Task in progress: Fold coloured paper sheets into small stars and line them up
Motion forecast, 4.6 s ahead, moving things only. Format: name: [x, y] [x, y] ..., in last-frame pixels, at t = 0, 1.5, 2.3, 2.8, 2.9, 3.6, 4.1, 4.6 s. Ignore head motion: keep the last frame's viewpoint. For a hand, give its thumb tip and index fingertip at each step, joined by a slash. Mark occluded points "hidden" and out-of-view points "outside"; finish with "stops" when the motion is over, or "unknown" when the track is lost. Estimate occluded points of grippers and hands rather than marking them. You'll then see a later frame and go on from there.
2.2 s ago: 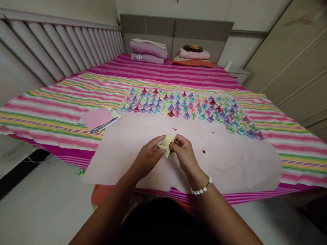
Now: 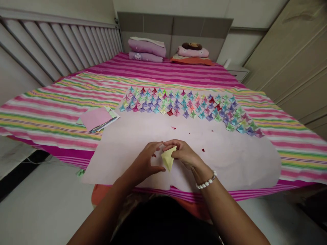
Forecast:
yellow folded paper: [169, 158] [163, 153] [163, 146] [163, 144] [163, 144] [164, 149] [164, 150] [161, 148]
left hand: [164, 167]/[165, 144] [158, 154]/[161, 149] [156, 148]/[158, 140] [159, 145]/[161, 140] [159, 146]/[161, 139] [160, 152]/[160, 140] [161, 155]/[164, 157] [161, 153]/[159, 156]
right hand: [168, 155]/[164, 145] [165, 150]/[161, 141] [164, 146]/[169, 134] [167, 145]/[168, 144] [167, 146]/[164, 143] [167, 145]/[163, 144] [165, 148]/[161, 148] [166, 143]/[163, 145]

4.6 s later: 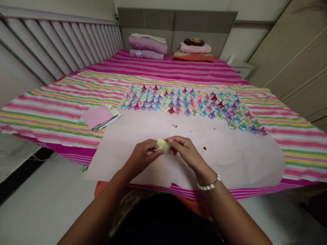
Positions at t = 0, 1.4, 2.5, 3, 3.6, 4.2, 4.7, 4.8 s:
yellow folded paper: [162, 146] [163, 145] [163, 147] [159, 148] [162, 148] [163, 153] [168, 145] [167, 145]
left hand: [162, 151]/[161, 154] [160, 143]/[161, 145] [164, 141]/[162, 147] [158, 138]/[158, 147] [161, 139]/[158, 151] [163, 140]/[164, 150] [166, 145]/[167, 145] [166, 148]/[166, 148]
right hand: [167, 141]/[164, 143] [164, 153]/[162, 139] [161, 150]/[164, 156] [160, 153]/[162, 162] [161, 153]/[163, 162] [167, 146]/[169, 155] [166, 149]/[171, 155] [166, 148]/[171, 154]

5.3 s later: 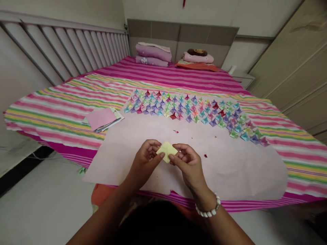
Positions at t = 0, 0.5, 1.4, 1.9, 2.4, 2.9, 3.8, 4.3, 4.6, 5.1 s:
left hand: [164, 153]/[161, 147] [164, 155]/[163, 148] [164, 157]/[165, 154] [162, 156]/[167, 153] [167, 155]/[165, 152] [167, 154]/[165, 156] [165, 151]/[162, 149] [168, 159]/[170, 159] [158, 148]/[165, 148] [163, 153]/[164, 150]
right hand: [170, 155]/[173, 147] [169, 158]/[170, 149] [168, 157]/[167, 154] [171, 157]/[170, 153] [171, 156]/[169, 151] [166, 154]/[170, 138] [178, 147]/[174, 137] [171, 156]/[172, 150] [172, 154]/[172, 144] [167, 156]/[168, 149]

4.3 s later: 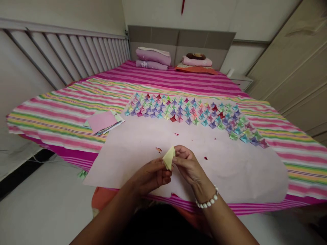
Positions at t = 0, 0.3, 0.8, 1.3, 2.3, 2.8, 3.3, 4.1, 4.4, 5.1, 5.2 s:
yellow folded paper: [169, 158] [168, 153] [164, 154] [165, 160] [169, 160] [168, 159] [166, 160] [165, 152] [166, 155] [168, 159] [167, 159]
left hand: [169, 162]/[170, 161] [158, 150]/[165, 151] [163, 155]/[165, 153] [165, 158]/[164, 157] [167, 161]/[164, 160] [167, 161]/[164, 156] [165, 155]/[165, 164] [167, 156]/[167, 155] [165, 157]/[164, 160] stops
right hand: [171, 159]/[172, 153] [172, 156]/[172, 146] [167, 158]/[168, 152] [165, 159]/[167, 155] [169, 161]/[168, 152] [168, 158]/[170, 145] [168, 158]/[171, 146] [173, 152]/[177, 143] [171, 153]/[170, 150] [173, 149]/[171, 156] [171, 151]/[170, 154]

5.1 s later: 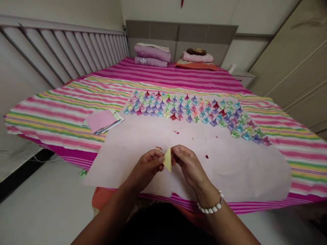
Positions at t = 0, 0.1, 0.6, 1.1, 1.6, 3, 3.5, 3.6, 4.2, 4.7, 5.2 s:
yellow folded paper: [168, 159] [167, 159] [170, 158] [169, 156] [166, 153] [166, 153] [167, 156] [168, 155] [167, 158] [167, 158] [167, 155]
left hand: [165, 158]/[162, 160] [165, 157]/[163, 159] [166, 156]/[163, 157] [168, 157]/[165, 156] [169, 157]/[169, 155] [168, 155]/[165, 146] [166, 151]/[163, 159] [166, 150]/[164, 159] [168, 154]/[162, 164] [166, 157]/[158, 165] [167, 159]/[163, 154]
right hand: [173, 148]/[171, 156] [171, 151]/[170, 154] [172, 152]/[174, 149] [170, 157]/[171, 157] [170, 156]/[167, 154] [165, 161]/[169, 162] [164, 160]/[168, 165] [164, 159]/[169, 165] [169, 154]/[171, 163] [169, 159]/[169, 151] [169, 159]/[170, 153]

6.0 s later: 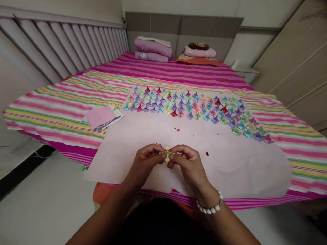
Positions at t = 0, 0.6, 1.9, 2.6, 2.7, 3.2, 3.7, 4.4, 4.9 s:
left hand: [168, 155]/[166, 154] [170, 155]/[166, 156] [167, 151]/[163, 146] [167, 151]/[165, 148] [167, 153]/[167, 150] [163, 146]/[166, 145] [164, 149]/[164, 148] [166, 149]/[167, 149] [168, 150]/[169, 148]
right hand: [169, 155]/[170, 153] [170, 156]/[171, 154] [170, 153]/[172, 154] [171, 154]/[172, 145] [173, 156]/[170, 143] [172, 150]/[175, 148] [167, 152]/[168, 148] [170, 149]/[170, 146] [170, 150]/[173, 149]

